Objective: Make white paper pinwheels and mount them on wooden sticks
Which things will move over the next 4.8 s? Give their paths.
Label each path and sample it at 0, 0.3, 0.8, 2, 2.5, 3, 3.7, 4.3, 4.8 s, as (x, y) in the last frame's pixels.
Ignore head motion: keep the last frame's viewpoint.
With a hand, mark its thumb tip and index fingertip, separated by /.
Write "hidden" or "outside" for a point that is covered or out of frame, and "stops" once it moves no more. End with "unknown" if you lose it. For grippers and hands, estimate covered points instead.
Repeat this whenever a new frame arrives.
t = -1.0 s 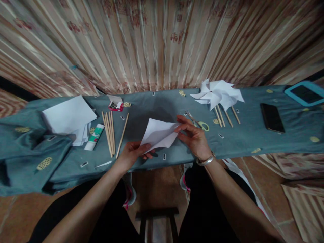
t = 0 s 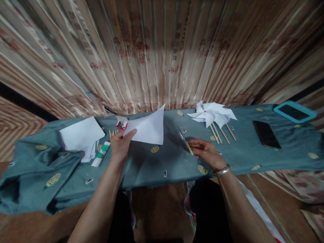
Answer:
creased white paper square: (148, 128) (147, 129) (131, 123) (146, 126) (147, 127) (146, 127) (146, 128) (151, 130) (151, 130)
green-handled scissors: (187, 144) (172, 141) (163, 148) (164, 154) (163, 155) (164, 156) (164, 155) stops
left hand: (138, 128)/(135, 126) (137, 129)/(134, 127) (121, 128)/(119, 129) (137, 130)/(136, 130) (137, 131)/(135, 130) (137, 131)/(135, 130) (136, 131)/(134, 130) (141, 134)/(140, 132) (140, 133)/(140, 132)
right hand: (187, 149)/(187, 144) (173, 149)/(170, 143) (165, 150)/(162, 150) (164, 163)/(158, 154) (163, 165)/(158, 156) (162, 164)/(158, 157) (162, 164)/(158, 157) stops

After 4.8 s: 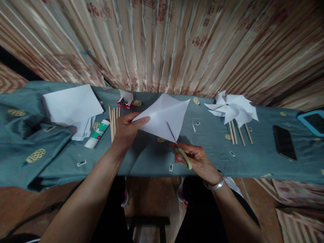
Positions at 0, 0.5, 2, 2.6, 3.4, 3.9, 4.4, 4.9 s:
creased white paper square: (164, 115) (166, 118) (168, 121) (168, 121) (153, 114) (174, 145) (178, 138) (182, 111)
green-handled scissors: (178, 146) (178, 147) (179, 147) (179, 147) (196, 150) (199, 142) (206, 135) (202, 124)
left hand: (150, 117)/(149, 115) (152, 120)/(151, 118) (155, 123)/(153, 120) (156, 124)/(153, 121) (142, 119)/(139, 116) (165, 142)/(162, 142) (167, 127)/(166, 126) (193, 143)/(180, 121)
right hand: (173, 157)/(169, 149) (174, 158)/(170, 151) (172, 156)/(171, 145) (173, 157)/(171, 147) (194, 159)/(185, 152) (192, 146)/(194, 134) (196, 141)/(198, 131) (190, 127)/(195, 121)

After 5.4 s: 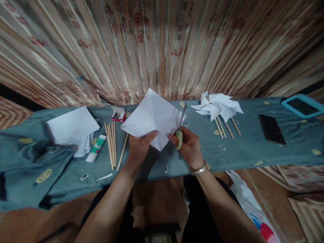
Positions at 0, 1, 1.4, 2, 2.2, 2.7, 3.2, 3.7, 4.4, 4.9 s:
creased white paper square: (153, 118) (145, 114) (145, 113) (146, 114) (146, 114) (146, 114) (145, 114) (144, 114) (152, 115) (152, 117)
green-handled scissors: (180, 130) (163, 159) (162, 159) (162, 158) (162, 158) (162, 157) (162, 158) (163, 158) (165, 157) (165, 156)
left hand: (159, 130)/(152, 124) (151, 127)/(147, 122) (151, 128)/(145, 122) (154, 128)/(145, 118) (154, 128)/(146, 119) (153, 128)/(146, 120) (152, 128)/(147, 124) (152, 127)/(146, 122) (156, 131)/(152, 125) (157, 132)/(152, 126)
right hand: (167, 136)/(173, 133) (155, 167)/(154, 162) (155, 168)/(153, 161) (155, 167)/(154, 161) (155, 166)/(154, 160) (155, 166)/(155, 161) (155, 167)/(154, 160) (156, 167)/(155, 160) (157, 165)/(157, 160) (157, 165)/(157, 159)

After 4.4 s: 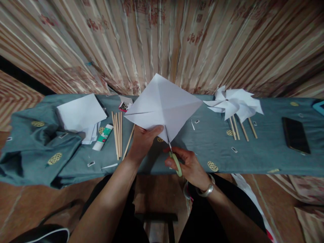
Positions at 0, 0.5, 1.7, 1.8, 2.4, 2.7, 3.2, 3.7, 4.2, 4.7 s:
creased white paper square: (163, 107) (162, 109) (166, 113) (166, 113) (167, 114) stops
left hand: (166, 125)/(161, 118) (166, 127)/(161, 120) (170, 130)/(165, 126) (170, 131)/(165, 127) (171, 132)/(166, 126) stops
right hand: (163, 161)/(163, 155) (164, 161)/(163, 154) (165, 158)/(168, 159) (165, 159)/(168, 159) (166, 157)/(171, 162) (167, 156)/(171, 161) (167, 156)/(168, 157) stops

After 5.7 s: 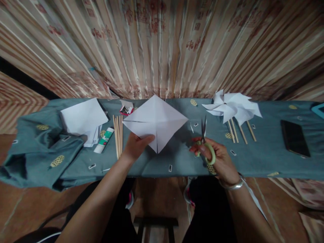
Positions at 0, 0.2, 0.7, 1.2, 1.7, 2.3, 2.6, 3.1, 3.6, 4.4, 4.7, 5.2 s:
creased white paper square: (155, 122) (166, 133) (171, 140) (175, 130) (151, 114) stops
green-handled scissors: (204, 141) (214, 133) (200, 137) (205, 134) (184, 148) (168, 161) (167, 161) stops
left hand: (158, 137)/(152, 128) (165, 143)/(162, 136) (163, 141)/(162, 141) (174, 138)/(169, 132) (153, 122)/(145, 112) (152, 123)/(142, 112) (152, 123)/(145, 112) (152, 124)/(143, 112) (152, 124)/(142, 111) (149, 125)/(142, 115) (149, 125)/(140, 112) (152, 130)/(147, 123)
right hand: (197, 146)/(192, 142) (204, 136)/(201, 132) (187, 142)/(191, 139) (190, 135)/(195, 135) (180, 153)/(172, 148) (162, 171)/(159, 163) (160, 171)/(157, 163) (160, 172)/(157, 163) (160, 171)/(157, 163) (158, 172)/(157, 165) (159, 173)/(157, 163) (158, 171)/(156, 162)

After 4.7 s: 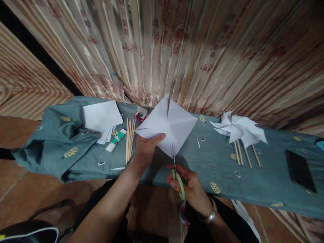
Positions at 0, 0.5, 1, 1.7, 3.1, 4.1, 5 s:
creased white paper square: (168, 124) (167, 124) (167, 124) (167, 124) (172, 128) (174, 132) (173, 134)
left hand: (167, 133)/(160, 120) (168, 138)/(163, 131) (167, 138)/(163, 133) (168, 138)/(165, 134) (172, 142)/(169, 138) (174, 146)/(170, 141) (174, 148)/(170, 141)
right hand: (168, 180)/(165, 170) (167, 178)/(165, 169) (167, 176)/(165, 168) (166, 178)/(166, 170) (169, 176)/(168, 168) (169, 174)/(172, 175) (167, 173)/(170, 167)

